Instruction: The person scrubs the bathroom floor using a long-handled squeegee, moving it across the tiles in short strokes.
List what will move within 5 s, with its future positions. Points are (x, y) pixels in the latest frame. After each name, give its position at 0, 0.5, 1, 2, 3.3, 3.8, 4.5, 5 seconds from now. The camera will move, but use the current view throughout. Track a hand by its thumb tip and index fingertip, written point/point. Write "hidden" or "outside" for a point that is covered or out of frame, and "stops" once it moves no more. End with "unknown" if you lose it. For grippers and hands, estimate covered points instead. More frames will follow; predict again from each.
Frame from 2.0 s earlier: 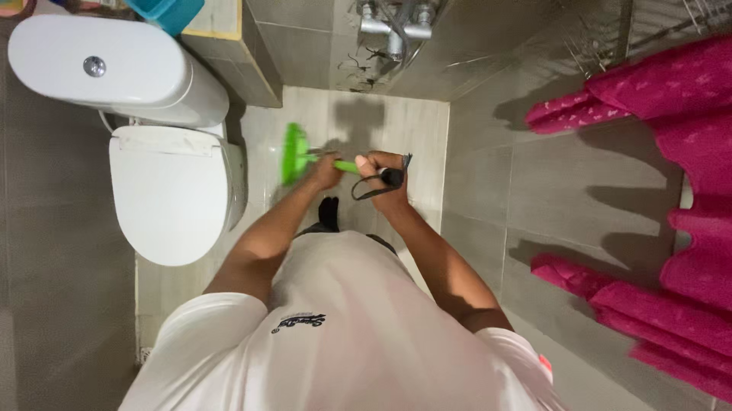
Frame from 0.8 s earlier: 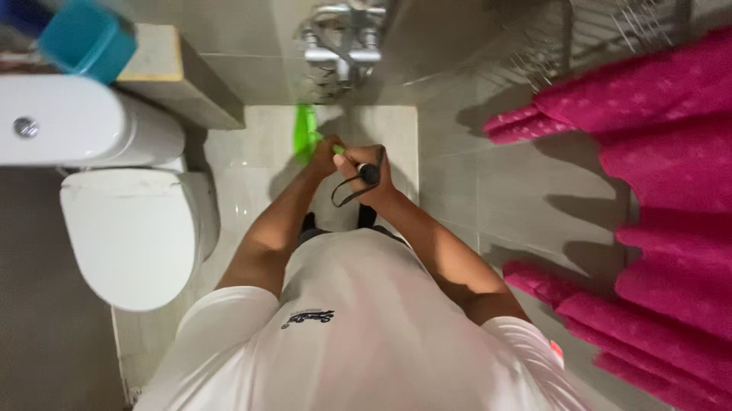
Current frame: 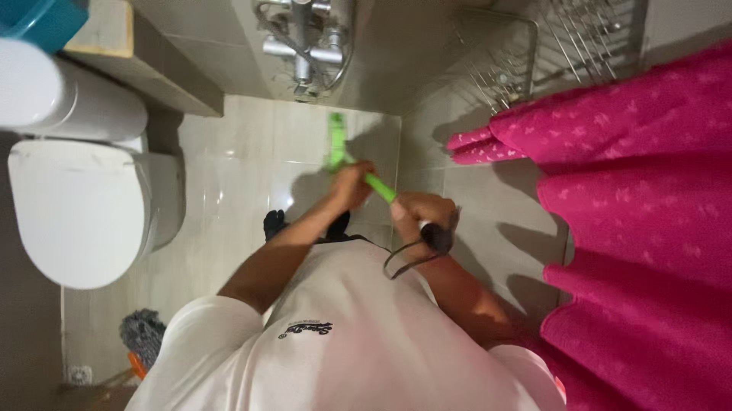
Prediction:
green long-handled squeegee: (364, 174) (336, 171) (381, 195) (367, 245) (363, 268) (383, 287) (274, 353) (226, 391)
left hand: (370, 185)/(374, 176) (358, 187)/(357, 184) (386, 202)/(386, 190) (377, 242)/(374, 236) (356, 251)/(347, 242) (398, 270)/(403, 263) (291, 304)/(286, 304) (276, 325)/(269, 326)
right hand: (399, 210)/(403, 221) (368, 183)/(380, 199) (400, 234)/(423, 245) (372, 303)/(391, 316) (425, 315)/(430, 326) (411, 344)/(424, 353) (285, 406)/(311, 403) outside

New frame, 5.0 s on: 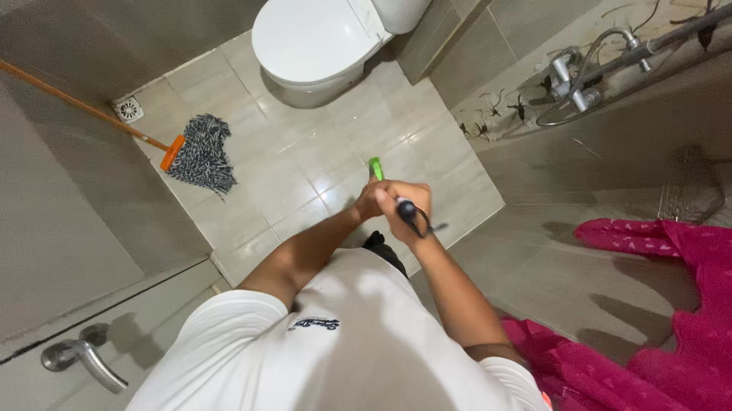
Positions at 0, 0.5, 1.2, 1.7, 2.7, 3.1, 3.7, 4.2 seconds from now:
green long-handled squeegee: (380, 178) (308, 186) (341, 147) (370, 126) (377, 121) (354, 130) (348, 138) (294, 173)
left hand: (402, 195)/(397, 191) (322, 187)/(315, 188) (345, 153)/(340, 152) (382, 131)/(382, 132) (391, 120)/(386, 124) (353, 137)/(347, 139) (362, 137)/(352, 138) (307, 168)/(299, 171)
right hand: (380, 191)/(393, 207) (351, 157)/(368, 175) (377, 107)/(397, 120) (394, 93)/(415, 103) (416, 92)/(423, 101) (410, 64)/(426, 78) (377, 106)/(398, 113) (312, 125)/(338, 134)

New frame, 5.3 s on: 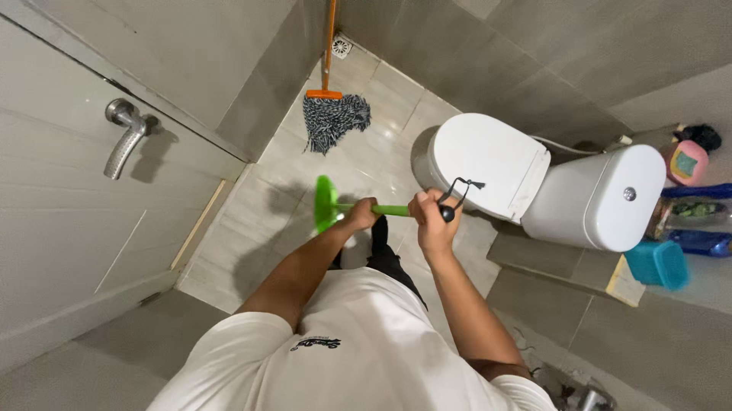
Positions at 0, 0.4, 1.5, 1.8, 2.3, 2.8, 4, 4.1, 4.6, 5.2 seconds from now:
green long-handled squeegee: (374, 209) (396, 203) (433, 156) (400, 181) (361, 228) (359, 247) (324, 288) (320, 291) (303, 282) (274, 261)
left hand: (382, 212)/(379, 209) (392, 208)/(389, 207) (409, 179)/(407, 186) (406, 196)/(403, 207) (422, 259)/(413, 271) (340, 313)/(341, 318) (290, 356)/(314, 347) (289, 349)/(312, 342) (287, 357)/(298, 352) (294, 297)/(304, 300)
right hand: (423, 196)/(423, 218) (458, 196)/(466, 211) (431, 190)/(415, 160) (384, 196)/(383, 181) (362, 258)/(353, 246) (361, 242)/(360, 232) (324, 281)/(320, 270) (320, 285)/(317, 276) (308, 273)/(304, 268) (289, 282)/(289, 276)

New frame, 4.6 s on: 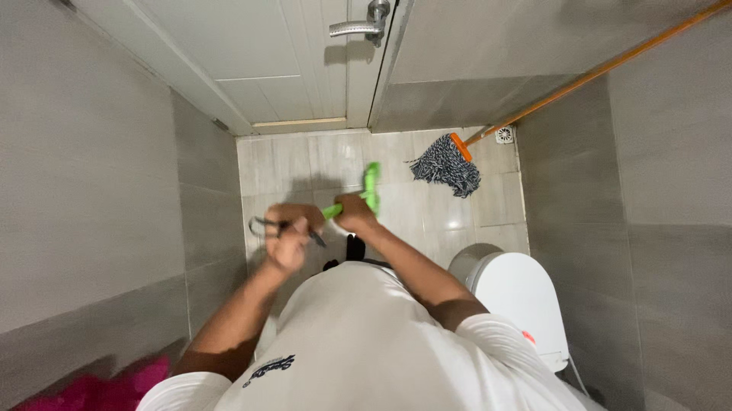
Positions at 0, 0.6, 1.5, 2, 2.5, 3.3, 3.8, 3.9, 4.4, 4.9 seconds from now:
green long-handled squeegee: (341, 208) (346, 172) (294, 156) (303, 163) (240, 156) (242, 165) (242, 197) (264, 198) (239, 200) (301, 225)
left hand: (302, 221)/(306, 230) (351, 194)/(346, 208) (324, 187)/(321, 196) (251, 150)/(254, 167) (251, 185)/(241, 197) (193, 164)/(200, 179) (185, 201)/(193, 205) (207, 196)/(213, 207) (263, 219)/(261, 219) (256, 227)/(260, 244)
right hand: (336, 214)/(337, 209) (326, 200)/(328, 199) (293, 182)/(289, 178) (305, 172)/(309, 174) (252, 179)/(246, 178) (244, 178)/(230, 181) (260, 206)/(262, 201) (282, 204)/(284, 201) (260, 220)/(253, 219) (309, 227)/(308, 222)

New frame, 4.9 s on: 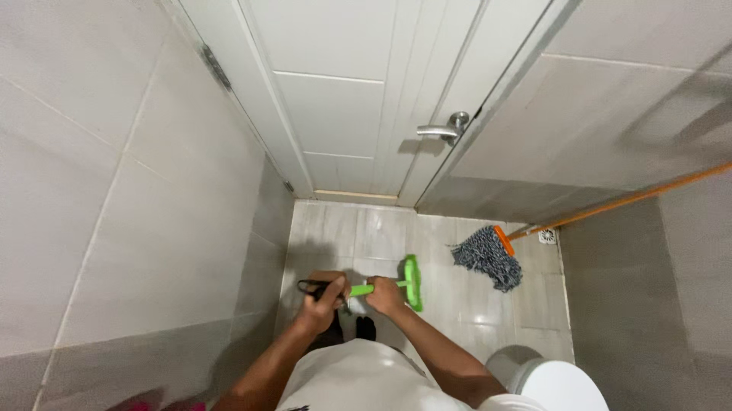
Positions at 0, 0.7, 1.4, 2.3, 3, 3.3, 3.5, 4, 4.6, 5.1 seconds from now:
green long-handled squeegee: (368, 289) (371, 301) (330, 273) (295, 285) (329, 305) (274, 292) (291, 319) (328, 321) (330, 355) (315, 356)
left hand: (343, 282)/(342, 299) (349, 307)/(346, 319) (334, 303)/(334, 309) (309, 322)/(303, 326) (298, 305)/(286, 320) (290, 331)/(279, 341) (250, 334)/(254, 338) (317, 347)/(313, 361) (278, 359)/(271, 383) outside
right hand: (367, 293)/(366, 287) (370, 303)/(367, 296) (319, 294)/(314, 291) (297, 306)/(293, 304) (312, 302)/(318, 302) (276, 316)/(270, 310) (297, 317)/(295, 308) (305, 329)/(303, 325) (339, 348)/(340, 346) (316, 365)/(316, 364)

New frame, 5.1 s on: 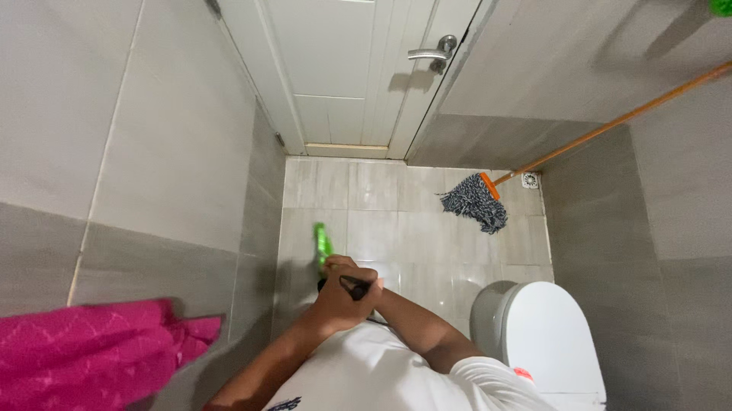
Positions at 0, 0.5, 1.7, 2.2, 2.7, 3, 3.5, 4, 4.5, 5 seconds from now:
green long-handled squeegee: (326, 251) (363, 285) (352, 289) (303, 289) (328, 308) (304, 300) (343, 337) (373, 348) (404, 359) (387, 350)
left hand: (378, 282)/(372, 288) (327, 274)/(329, 292) (314, 274)/(310, 291) (336, 342)/(333, 343) (286, 311)/(286, 330) (304, 332)/(294, 344) (304, 368)/(295, 379) (391, 363)/(382, 369) (392, 381)/(382, 398) (414, 391)/(392, 404)
right hand: (325, 272)/(325, 272) (365, 292)/(367, 288) (354, 289)/(354, 284) (304, 299)/(305, 299) (333, 302)/(333, 298) (294, 304)/(293, 305) (349, 326)/(353, 320) (353, 326)/(349, 329) (396, 344)/(395, 342) (354, 348)/(355, 346)

